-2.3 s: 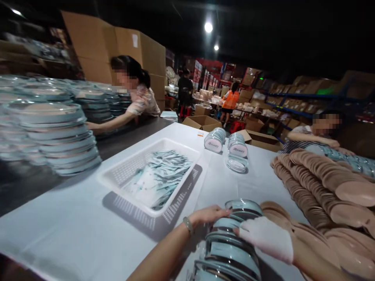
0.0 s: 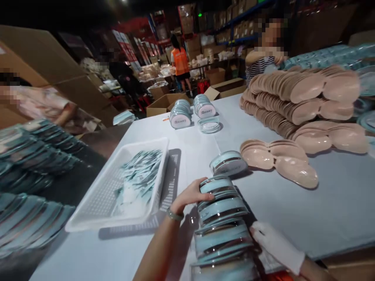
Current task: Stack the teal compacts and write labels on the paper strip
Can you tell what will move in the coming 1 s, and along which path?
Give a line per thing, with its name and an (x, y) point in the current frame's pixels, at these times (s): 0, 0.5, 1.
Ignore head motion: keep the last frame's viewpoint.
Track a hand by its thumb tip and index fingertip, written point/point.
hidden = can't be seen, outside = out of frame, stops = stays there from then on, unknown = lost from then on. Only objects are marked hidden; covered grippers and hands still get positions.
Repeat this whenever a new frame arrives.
stack of teal compacts: (223, 230) (223, 216) (226, 212)
left hand: (216, 198)/(215, 187) (210, 200)/(202, 175) (229, 275)/(201, 209)

